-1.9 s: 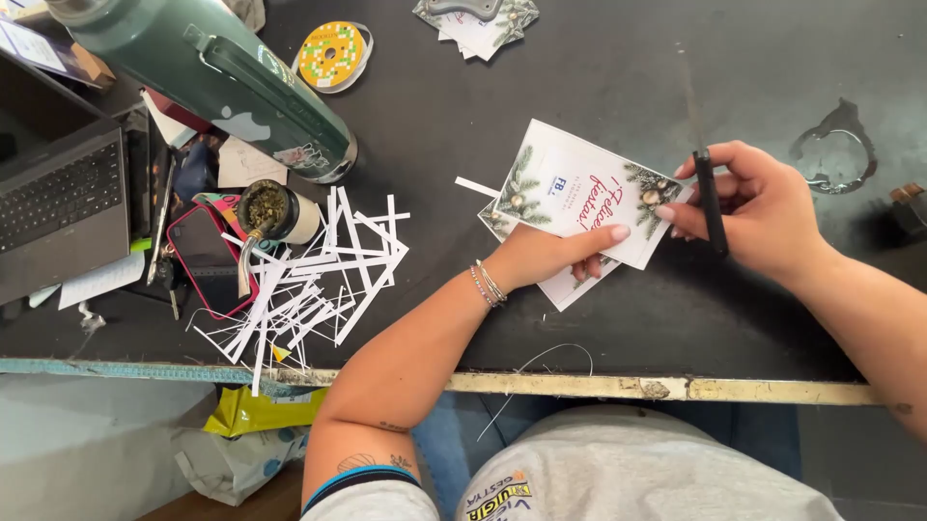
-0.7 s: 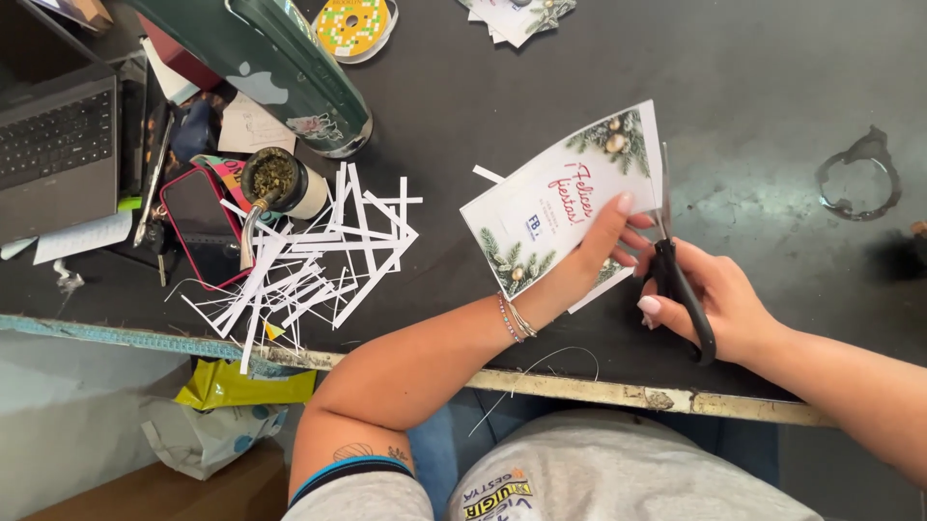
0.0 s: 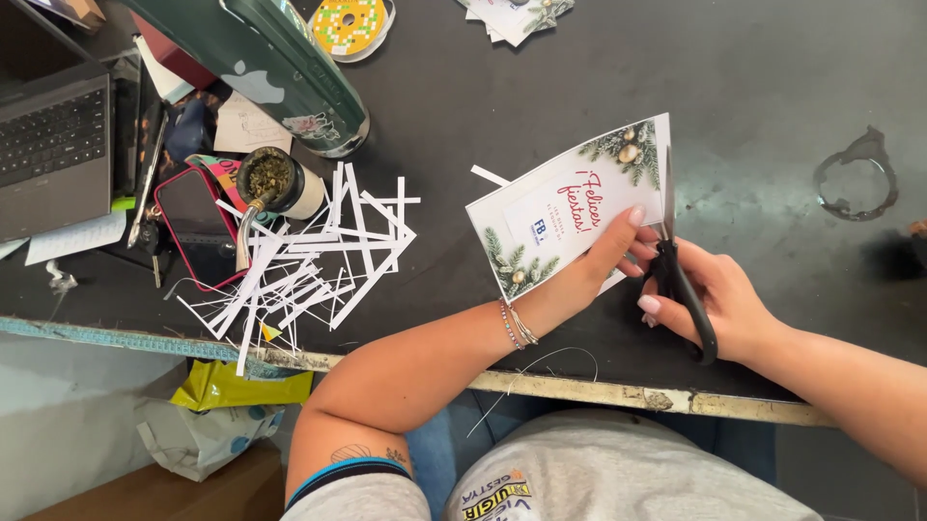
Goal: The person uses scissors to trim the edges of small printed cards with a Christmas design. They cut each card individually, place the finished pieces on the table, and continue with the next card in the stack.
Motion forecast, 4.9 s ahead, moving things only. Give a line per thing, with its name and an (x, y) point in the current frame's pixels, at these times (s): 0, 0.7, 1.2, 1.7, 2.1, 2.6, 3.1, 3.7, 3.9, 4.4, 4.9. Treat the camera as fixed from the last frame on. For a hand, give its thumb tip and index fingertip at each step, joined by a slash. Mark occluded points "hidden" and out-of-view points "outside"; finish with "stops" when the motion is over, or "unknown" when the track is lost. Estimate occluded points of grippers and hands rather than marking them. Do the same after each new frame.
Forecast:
black-handled scissors: (669, 249) (670, 249) (672, 249) (673, 250) (673, 249) (674, 249) (674, 247) (694, 244) (695, 243) stops
large Christmas greeting card: (575, 205) (578, 208) (579, 208) (578, 209) (574, 205) (577, 210) (577, 210) (595, 234) stops
left hand: (638, 213)/(655, 237) (641, 214)/(656, 237) (640, 216)/(655, 243) (635, 216)/(653, 247) (638, 218)/(643, 260) (639, 220)/(638, 269) (640, 220)/(644, 264) (662, 248)/(656, 294) stops
right hand: (647, 300)/(633, 242) (649, 294)/(635, 249) (647, 291)/(642, 267) (653, 289)/(639, 260) (645, 287)/(652, 285) (657, 293)/(660, 291) (657, 293)/(660, 292) (657, 278)/(672, 290) (655, 278)/(673, 292) (654, 279)/(674, 291) (650, 272)/(672, 292)

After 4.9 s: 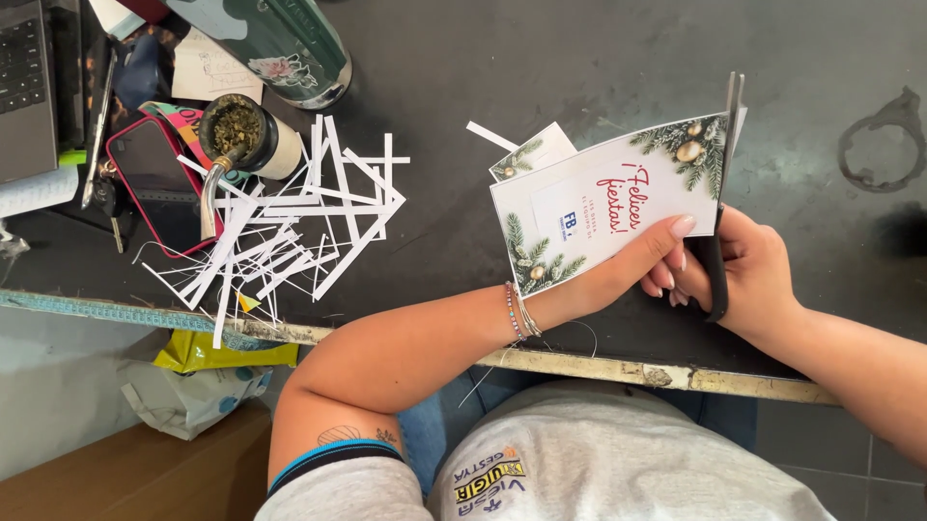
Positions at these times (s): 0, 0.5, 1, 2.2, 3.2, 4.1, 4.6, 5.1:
black-handled scissors: (720, 207) (721, 205) (720, 212) (850, 131) (791, 156) (695, 214) stops
large Christmas greeting card: (610, 203) (606, 195) (611, 200) (641, 198) (656, 133) (598, 82) stops
left hand: (687, 222)/(674, 269) (682, 216)/(677, 260) (687, 220)/(675, 270) (688, 265)/(654, 292) (650, 183)/(662, 141) (630, 151)/(619, 92) stops
right hand: (666, 246)/(689, 268) (674, 252)/(687, 247) (672, 250)/(688, 266) (763, 182)/(765, 164) (703, 210)/(729, 194) (666, 270)/(663, 245) stops

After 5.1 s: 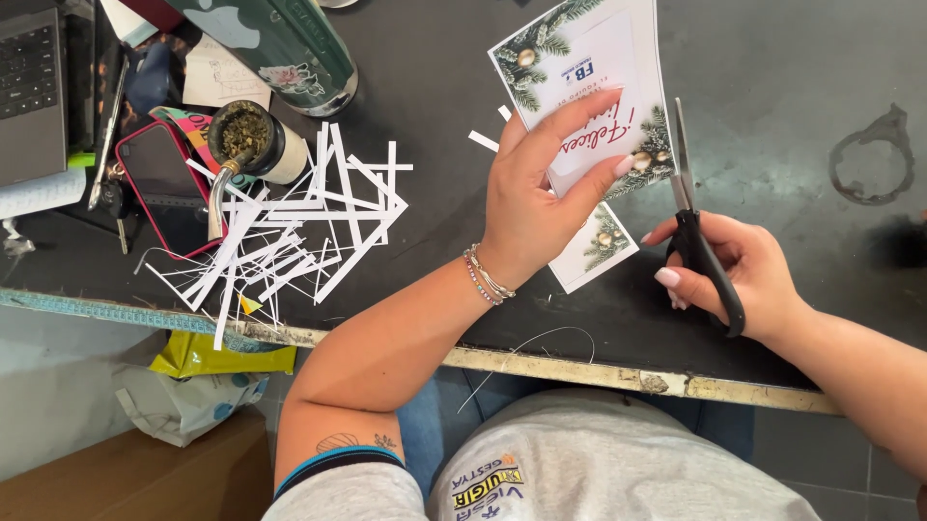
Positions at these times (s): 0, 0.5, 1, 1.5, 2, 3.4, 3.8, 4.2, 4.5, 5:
black-handled scissors: (688, 220) (687, 219) (688, 218) (688, 217) (687, 215) (695, 212) (716, 205) (718, 203) (718, 200) (736, 188)
large Christmas greeting card: (591, 95) (594, 98) (595, 98) (594, 100) (594, 101) (616, 124) (639, 139) (644, 142) (644, 142) (666, 171)
left hand: (623, 159)/(610, 102) (627, 161)/(614, 106) (628, 163)/(616, 105) (629, 162)/(613, 100) (626, 163)/(607, 91) (644, 184)/(631, 112) (666, 218)/(656, 137) (665, 221)/(659, 142) (665, 221)/(660, 141) (676, 250)/(680, 167)
right hand: (661, 275)/(654, 248) (659, 273)/(654, 247) (658, 266)/(657, 252) (655, 260)/(663, 258) (653, 258)/(663, 258) (655, 251)/(666, 256) (669, 250)/(682, 253) (672, 248)/(688, 257) (675, 251)/(689, 257) (676, 246)/(698, 239)

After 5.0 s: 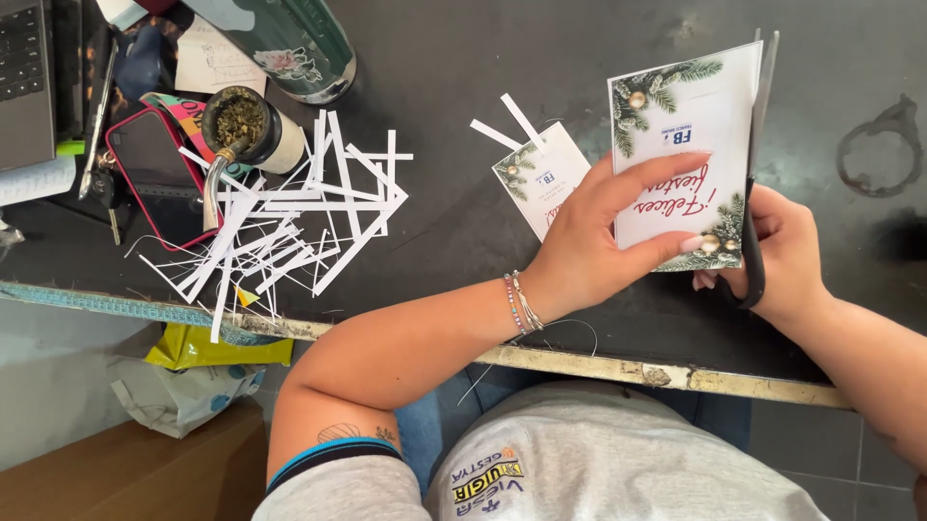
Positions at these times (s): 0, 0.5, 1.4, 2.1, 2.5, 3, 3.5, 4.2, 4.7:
black-handled scissors: (750, 179) (749, 180) (862, 108) (835, 157) (704, 209) (687, 218) stops
large Christmas greeting card: (682, 161) (683, 162) (666, 199) (642, 193) (566, 159) (585, 167) stops
left hand: (691, 243)/(696, 156) (690, 243)/(695, 158) (629, 234)/(656, 231) (723, 239)/(752, 224) (636, 153)/(663, 187) (658, 173)/(676, 198) (658, 176)/(682, 209) (657, 177)/(679, 206) (659, 180)/(679, 202)
right hand: (686, 238)/(709, 232) (681, 241)/(703, 236) (757, 183)/(785, 147) (713, 218)/(757, 188) (675, 274)/(671, 235) (657, 275)/(648, 221) (663, 274)/(653, 195) (662, 274)/(653, 205) (659, 273)/(651, 209)

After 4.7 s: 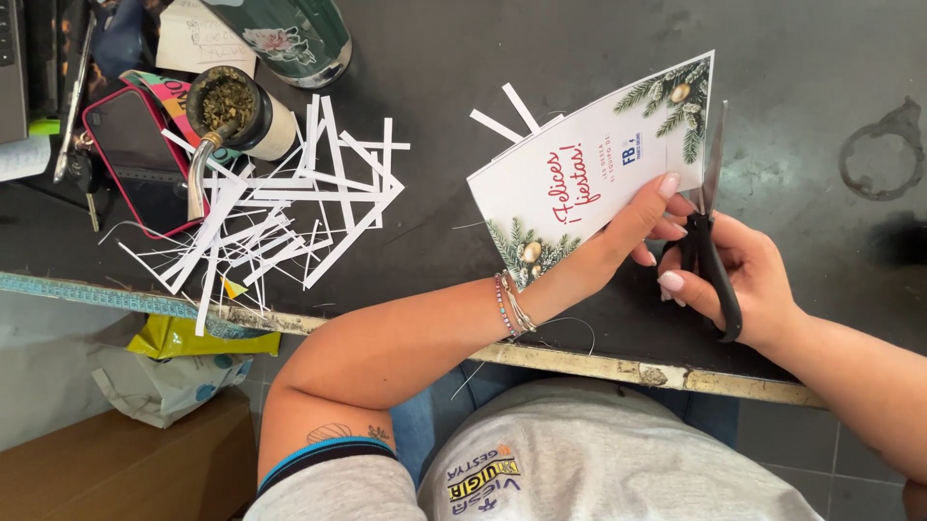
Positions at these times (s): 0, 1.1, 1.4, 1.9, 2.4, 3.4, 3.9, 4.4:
black-handled scissors: (701, 223) (703, 220) (704, 218) (706, 216) (735, 209) (849, 135) (762, 168) (712, 203)
large Christmas greeting card: (598, 169) (601, 172) (601, 171) (600, 170) (634, 198) (637, 173) (654, 93) (621, 69)
left hand: (673, 183)/(690, 206) (677, 185)/(685, 228) (677, 183)/(684, 226) (679, 187)/(683, 230) (701, 221)/(693, 267) (667, 255)/(629, 280) (653, 147)/(563, 53) (612, 104)/(613, 62)
right hand: (666, 277)/(659, 211) (658, 266)/(677, 261) (657, 263)/(673, 258) (658, 257)/(676, 257) (674, 252)/(703, 266) (741, 202)/(767, 175) (702, 223)/(725, 200) (683, 260)/(673, 236)

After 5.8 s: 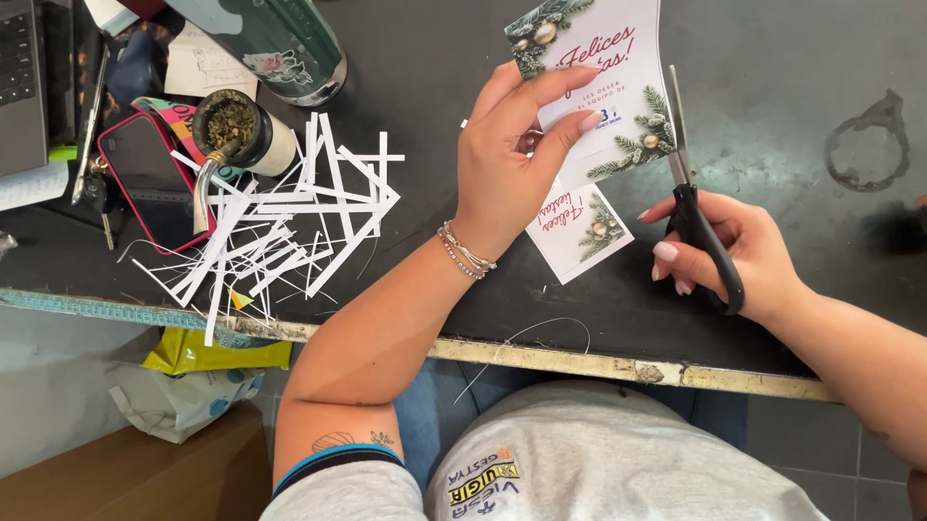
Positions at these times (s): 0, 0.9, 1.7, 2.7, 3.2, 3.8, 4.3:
black-handled scissors: (685, 194) (685, 192) (685, 191) (709, 184) (709, 182) (733, 175) (732, 173)
large Christmas greeting card: (595, 81) (598, 81) (597, 82) (634, 117) (633, 113) (668, 152) (667, 153)
left hand: (590, 113)/(588, 80) (592, 113)/(589, 75) (593, 116)/(586, 75) (625, 159)/(625, 107) (623, 162)/(614, 97) (648, 202)/(654, 138) (648, 202)/(655, 142)
right hand: (658, 247)/(648, 227) (653, 239)/(653, 232) (650, 240)/(659, 240) (659, 232)/(670, 230) (657, 233)/(670, 229) (679, 238)/(694, 225) (678, 243)/(697, 229)

